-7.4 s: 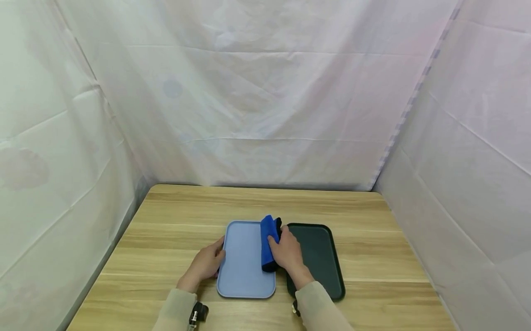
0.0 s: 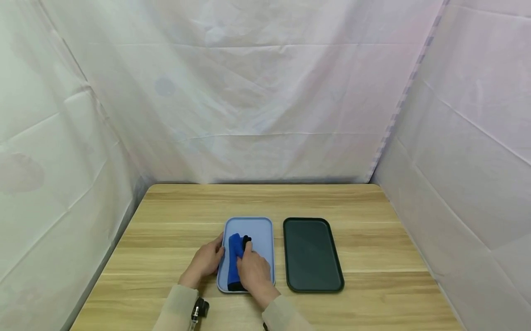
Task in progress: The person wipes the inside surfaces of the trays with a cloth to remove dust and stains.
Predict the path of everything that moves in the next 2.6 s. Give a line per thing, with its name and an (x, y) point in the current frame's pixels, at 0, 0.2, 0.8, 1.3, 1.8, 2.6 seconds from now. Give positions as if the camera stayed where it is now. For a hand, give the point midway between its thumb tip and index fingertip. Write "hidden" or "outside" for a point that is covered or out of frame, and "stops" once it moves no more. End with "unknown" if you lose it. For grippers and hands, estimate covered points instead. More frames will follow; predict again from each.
blue cloth with black trim: (238, 262) (240, 262) (245, 262) (250, 262) (255, 262) (261, 262)
right hand: (241, 251) (243, 252) (248, 253) (254, 253) (259, 252) (266, 252)

